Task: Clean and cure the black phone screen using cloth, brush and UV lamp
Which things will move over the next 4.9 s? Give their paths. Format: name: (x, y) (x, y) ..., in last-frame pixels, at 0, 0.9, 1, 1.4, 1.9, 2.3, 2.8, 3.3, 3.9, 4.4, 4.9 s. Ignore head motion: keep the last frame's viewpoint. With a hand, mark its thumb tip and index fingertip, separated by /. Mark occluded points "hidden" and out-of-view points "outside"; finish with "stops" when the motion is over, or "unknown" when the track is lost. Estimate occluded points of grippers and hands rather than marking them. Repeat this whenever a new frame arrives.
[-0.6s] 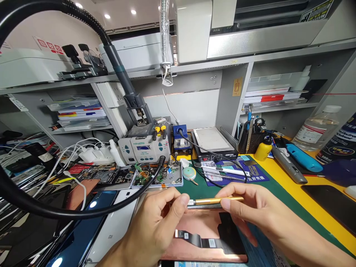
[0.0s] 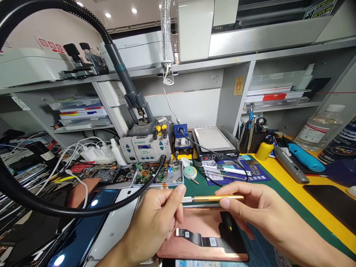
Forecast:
gold craft knife handle: (215, 199) (217, 192) (217, 191) (218, 199) (229, 199) (225, 200) (232, 210) (224, 193) (212, 198) (211, 202) (212, 217)
knife blade with silver collet: (187, 200) (192, 198) (192, 199) (190, 201) (185, 200) (201, 210) (205, 217) (200, 208) (189, 196) (190, 201) (204, 227)
left hand: (186, 187)/(179, 224) (188, 197)/(191, 202) (187, 198)/(191, 200) (187, 200)/(190, 201) (193, 203)/(191, 204) (209, 214)/(209, 212) (215, 220)/(212, 221) (197, 190)/(204, 218) (185, 183)/(191, 196) (185, 185)/(194, 196) (204, 212)/(210, 222)
right hand: (219, 201)/(215, 203) (221, 192)/(217, 196) (223, 190)/(225, 206) (224, 193)/(233, 214) (229, 181)/(228, 196) (215, 203)/(225, 224) (216, 227)/(221, 242) (217, 191)/(220, 224) (224, 194)/(222, 198) (217, 203)/(216, 210) (212, 217)/(207, 216)

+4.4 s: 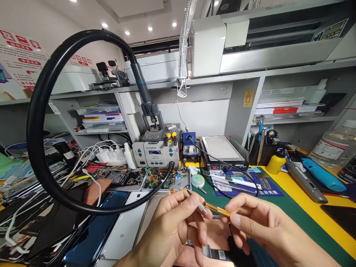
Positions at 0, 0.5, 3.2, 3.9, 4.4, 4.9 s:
gold craft knife handle: (221, 211) (222, 227) (220, 219) (223, 219) (232, 224) (224, 223)
knife blade with silver collet: (201, 208) (216, 234) (201, 204) (205, 208) (208, 210) (208, 211)
left hand: (197, 192)/(205, 204) (217, 218)/(221, 230) (201, 194)/(206, 208) (204, 199)/(209, 215) (207, 202)/(210, 218) (207, 203)/(212, 220)
right hand: (228, 212)/(226, 220) (223, 226)/(217, 225) (223, 223)/(220, 237) (224, 223)/(227, 241) (225, 225)/(228, 237) (226, 220)/(230, 244)

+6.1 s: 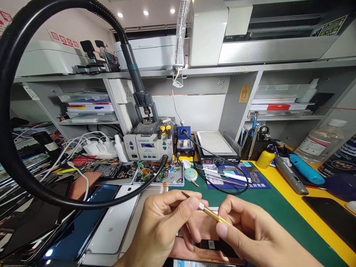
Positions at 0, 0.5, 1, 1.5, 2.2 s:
right hand: (214, 217)/(223, 233) (216, 213)/(224, 243) (215, 220)/(221, 228) (216, 214)/(226, 248) (215, 212)/(226, 241)

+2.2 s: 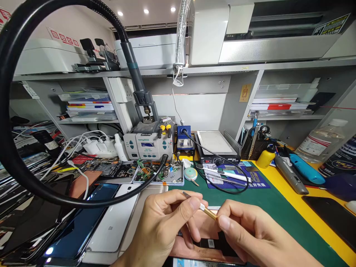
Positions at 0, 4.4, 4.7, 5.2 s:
gold craft knife handle: (213, 216) (254, 175) (245, 195) (247, 197)
knife blade with silver collet: (201, 206) (229, 168) (213, 179) (220, 173)
copper-backed phone screen with flex cable: (207, 234) hidden (207, 219) (204, 205)
right hand: (215, 211)/(226, 240) (221, 171)/(220, 174) (217, 201)/(215, 192) (218, 197)/(218, 190)

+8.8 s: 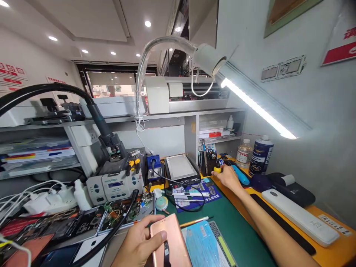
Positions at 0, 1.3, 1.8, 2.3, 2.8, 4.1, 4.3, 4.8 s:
copper-backed phone screen with flex cable: (170, 246) outside outside stops
yellow needle-tip squeeze bottle: (217, 171) (185, 207) (183, 202) (182, 202) stops
left hand: (170, 229)/(167, 219) (160, 244)/(157, 243) (161, 241)/(158, 243) stops
right hand: (215, 170)/(218, 167) (188, 206)/(182, 205) (186, 202)/(182, 200) (185, 200)/(182, 197) (181, 196)/(181, 198) (178, 200)/(179, 202) stops

